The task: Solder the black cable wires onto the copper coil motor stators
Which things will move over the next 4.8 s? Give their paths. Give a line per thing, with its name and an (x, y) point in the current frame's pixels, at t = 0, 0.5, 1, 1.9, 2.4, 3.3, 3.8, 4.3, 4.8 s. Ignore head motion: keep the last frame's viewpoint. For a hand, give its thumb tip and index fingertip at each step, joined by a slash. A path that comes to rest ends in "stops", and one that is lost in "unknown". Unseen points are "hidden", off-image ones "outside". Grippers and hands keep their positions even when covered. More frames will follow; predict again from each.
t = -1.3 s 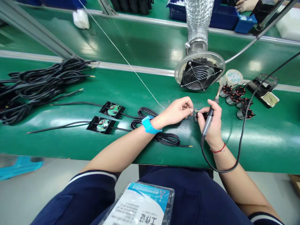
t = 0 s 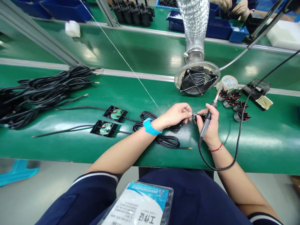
soldering iron: (208, 119) (205, 120) (209, 119) (215, 127) (211, 123) (204, 120) (224, 144) (222, 144) (222, 141)
copper coil motor stator: (197, 119) (196, 118) (197, 120) (203, 125) (199, 121) (196, 119) (198, 120) stops
silver solder wire: (123, 58) (121, 58) (125, 57) (128, 46) (116, 31) (139, 73) (145, 81) (148, 86) (149, 86)
left hand: (192, 114)/(191, 115) (192, 114)/(192, 114) (192, 115)/(191, 116) (199, 119)/(197, 116) (197, 118)/(195, 118) (189, 116)/(187, 120) stops
right hand: (198, 117)/(205, 105) (195, 117)/(200, 107) (198, 118)/(205, 105) (199, 116)/(201, 115) (196, 117)/(202, 107) (196, 118)/(199, 105) (210, 135)/(211, 130) (208, 135)/(208, 130) (211, 134)/(213, 128)

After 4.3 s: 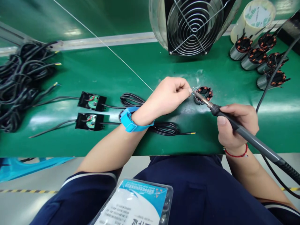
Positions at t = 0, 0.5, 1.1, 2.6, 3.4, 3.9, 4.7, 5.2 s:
soldering iron: (241, 131) (242, 127) (225, 92) (242, 130) (232, 126) (222, 97) (212, 90) (211, 99)
copper coil motor stator: (203, 95) (203, 95) (201, 96) (202, 93) (202, 93) (202, 93) (199, 90) (200, 91)
silver solder wire: (105, 46) (107, 47) (98, 39) (100, 42) (103, 44) (95, 38) (90, 36) (88, 33)
left hand: (188, 91)/(187, 98) (188, 91)/(186, 98) (190, 90)/(187, 97) (188, 94)/(184, 100) (188, 93)/(185, 99) (189, 92)/(185, 99) (186, 93)/(186, 89) (188, 93)/(188, 92)
right hand: (218, 117)/(219, 110) (223, 116)/(227, 106) (203, 94)/(207, 73) (218, 118)/(223, 110) (209, 114)/(216, 99) (200, 94)/(204, 71) (196, 88)/(204, 68) (196, 94)/(201, 74)

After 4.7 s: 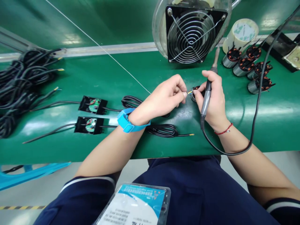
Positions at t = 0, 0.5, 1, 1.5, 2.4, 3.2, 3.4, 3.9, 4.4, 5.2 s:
soldering iron: (208, 94) (208, 102) (207, 101) (209, 101) (212, 106) (208, 103) (208, 103) (205, 104) (218, 103) (210, 100)
silver solder wire: (101, 47) (99, 45) (104, 42) (80, 51) (119, 37) (99, 47) (116, 45) (95, 48) (104, 49) (98, 49)
left hand: (184, 96)/(184, 93) (186, 96)/(186, 96) (186, 98)/(186, 97) (176, 83)/(177, 78) (188, 97)/(191, 95) (185, 95)/(186, 100) (185, 96)/(186, 101) (189, 97)/(189, 101) stops
right hand: (194, 92)/(200, 74) (194, 98)/(198, 80) (195, 98)/(199, 80) (197, 99)/(202, 81) (196, 101)/(201, 84) (194, 100)/(199, 81) (194, 98)/(199, 79) (194, 97)/(194, 82) (205, 96)/(205, 77) (196, 95)/(203, 77)

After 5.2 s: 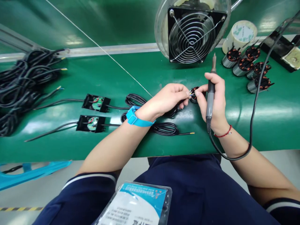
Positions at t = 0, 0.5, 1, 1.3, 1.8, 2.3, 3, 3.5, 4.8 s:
soldering iron: (210, 99) (230, 119) (233, 132) (232, 131) (232, 128) (221, 106) (203, 107) (197, 105) (196, 102)
copper coil motor stator: (196, 95) (197, 95) (197, 95) (197, 95) (197, 95) (198, 95) (194, 99) (190, 98) (190, 101)
black cable with circuit box: (137, 100) (137, 99) (137, 99) (137, 100) (138, 100) (138, 99) (135, 99) (131, 98) (172, 109)
silver solder wire: (102, 48) (102, 49) (110, 57) (110, 57) (109, 56) (95, 42) outside outside (137, 70)
left hand: (189, 95)/(189, 99) (190, 99)/(190, 102) (192, 99)/(190, 102) (192, 99)/(190, 102) (192, 98)/(191, 102) (193, 99)/(191, 102) (200, 96)/(190, 103) (195, 99)/(186, 101) (195, 99)/(184, 102)
right hand: (197, 94)/(204, 76) (215, 109)/(221, 96) (210, 120)/(212, 114) (211, 120)/(210, 113) (213, 117)/(216, 108) (204, 102)/(202, 88) (198, 102)/(191, 93) (192, 101)/(185, 90) (189, 99)/(186, 87)

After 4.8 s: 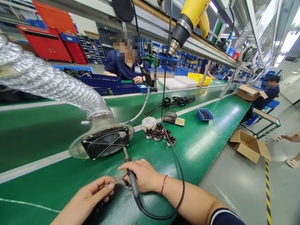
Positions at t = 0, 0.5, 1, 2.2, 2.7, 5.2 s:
soldering iron: (132, 178) (126, 189) (130, 178) (139, 172) (139, 173) (141, 164)
copper coil motor stator: (127, 180) (120, 183) (128, 190) (133, 186) (132, 186) (134, 176)
black cable with circuit box: (96, 212) (93, 213) (94, 213) outside outside outside
silver solder wire: (28, 204) (27, 209) (23, 211) outside outside outside
left hand: (120, 184)/(115, 190) (120, 184)/(114, 192) (118, 183)/(113, 191) (118, 183)/(118, 182) (118, 184)/(118, 182) (124, 176)/(118, 180)
right hand: (123, 180)/(116, 171) (119, 186)/(107, 180) (121, 185)/(112, 169) (128, 178)/(121, 167) (125, 180)/(120, 168) (127, 170)/(129, 156)

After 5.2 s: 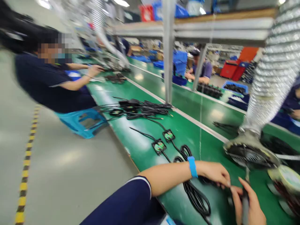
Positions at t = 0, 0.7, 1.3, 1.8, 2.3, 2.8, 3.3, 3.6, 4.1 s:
soldering iron: (246, 203) (242, 209) (263, 223) (256, 218) outside outside outside outside outside
copper coil motor stator: (232, 200) (235, 195) (219, 162) (216, 150) stops
copper coil motor stator: outside outside outside outside outside outside (232, 206) stops
black cable with circuit box: (186, 152) (187, 152) (178, 145) (188, 147) stops
silver solder wire: (202, 119) (200, 114) (195, 107) (204, 96) (208, 117) (198, 115) (195, 116) (196, 118) (197, 117)
left hand: (230, 190)/(228, 188) (228, 188)/(225, 190) (217, 148)/(217, 151) (234, 190)/(232, 189) (212, 193)/(207, 196) (195, 206)/(199, 199) (229, 182)/(223, 183) (221, 186)/(216, 187) (225, 190)/(224, 192)
right hand: (232, 188)/(239, 179) (230, 196)/(234, 182) (250, 201)/(257, 191) (240, 203)/(248, 187) outside/(261, 216) outside (238, 222)/(229, 202) outside/(254, 212) outside

